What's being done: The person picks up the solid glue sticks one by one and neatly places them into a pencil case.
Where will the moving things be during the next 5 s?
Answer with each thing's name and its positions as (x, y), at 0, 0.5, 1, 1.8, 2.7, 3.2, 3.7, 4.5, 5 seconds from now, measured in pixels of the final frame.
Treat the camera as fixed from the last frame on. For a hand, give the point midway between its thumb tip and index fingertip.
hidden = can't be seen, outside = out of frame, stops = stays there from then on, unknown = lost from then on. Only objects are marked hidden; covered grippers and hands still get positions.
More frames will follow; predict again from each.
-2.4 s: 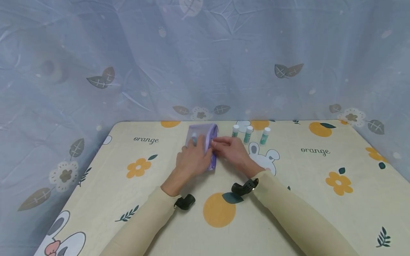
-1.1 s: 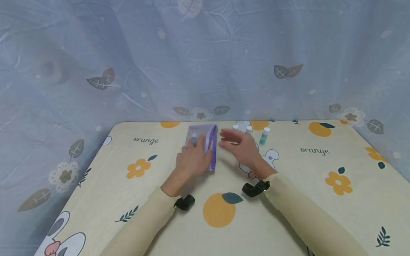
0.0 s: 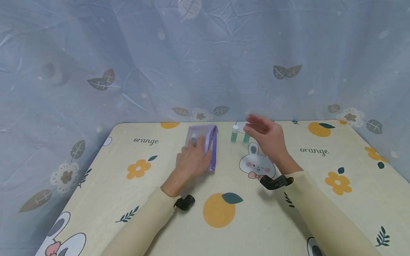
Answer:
green glue stick with white cap: (264, 136) (264, 136) (264, 136) (264, 136) (264, 137) (263, 136) (264, 135) (266, 130) (267, 125)
right hand: (246, 121) (259, 116) (264, 117) (264, 126) (262, 131) (262, 132) (263, 131) (263, 125) (264, 119)

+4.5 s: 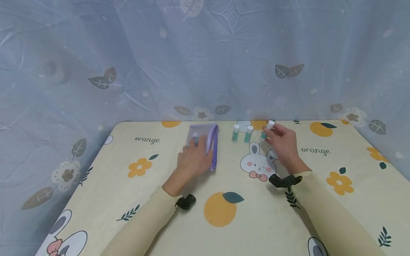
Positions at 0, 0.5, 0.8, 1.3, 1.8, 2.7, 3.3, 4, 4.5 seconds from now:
green glue stick with white cap: (267, 129) (268, 124) (267, 123) (267, 121) (267, 120) (266, 118) (259, 118) (249, 118) (244, 117)
right hand: (265, 125) (266, 119) (265, 118) (265, 116) (264, 115) (263, 113) (256, 113) (246, 113) (241, 112)

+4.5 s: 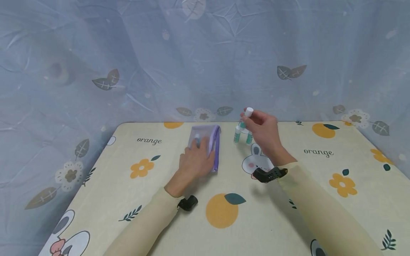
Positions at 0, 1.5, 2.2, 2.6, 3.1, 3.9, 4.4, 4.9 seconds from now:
green glue stick with white cap: (246, 118) (231, 118) (225, 120) (225, 126) (222, 134) (218, 141) stops
right hand: (243, 113) (227, 114) (221, 116) (221, 122) (218, 130) (215, 138) stops

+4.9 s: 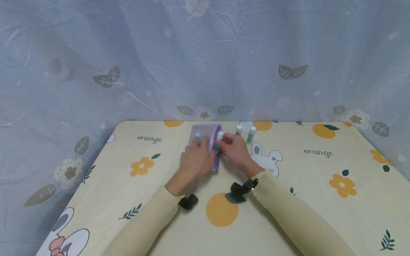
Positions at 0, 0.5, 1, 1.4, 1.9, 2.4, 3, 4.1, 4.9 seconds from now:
green glue stick with white cap: (218, 142) (218, 141) (217, 142) (214, 144) (211, 143) stops
right hand: (215, 139) (215, 139) (215, 141) (215, 139) (215, 138) (218, 134) (221, 128) (235, 120) (251, 116)

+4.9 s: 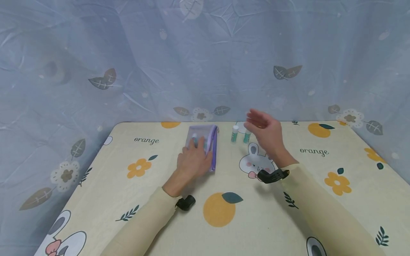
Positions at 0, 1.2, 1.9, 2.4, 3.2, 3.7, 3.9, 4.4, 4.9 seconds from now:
green glue stick with white cap: (247, 136) (247, 136) (247, 135) (247, 135) (248, 133) (249, 128) (249, 126) (250, 124) (252, 120)
right hand: (247, 116) (247, 125) (246, 131) (246, 132) (247, 130) (247, 126) (248, 124) (249, 121) (249, 117)

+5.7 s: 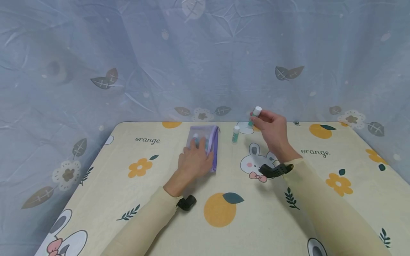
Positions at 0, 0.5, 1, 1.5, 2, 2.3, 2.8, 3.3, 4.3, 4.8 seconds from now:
green glue stick with white cap: (254, 117) (250, 116) (246, 116) (241, 116) (236, 117) (233, 118) (229, 120) (226, 121) (222, 133) (219, 139)
right hand: (251, 113) (246, 113) (243, 113) (238, 114) (233, 115) (230, 116) (226, 118) (223, 119) (220, 130) (217, 136)

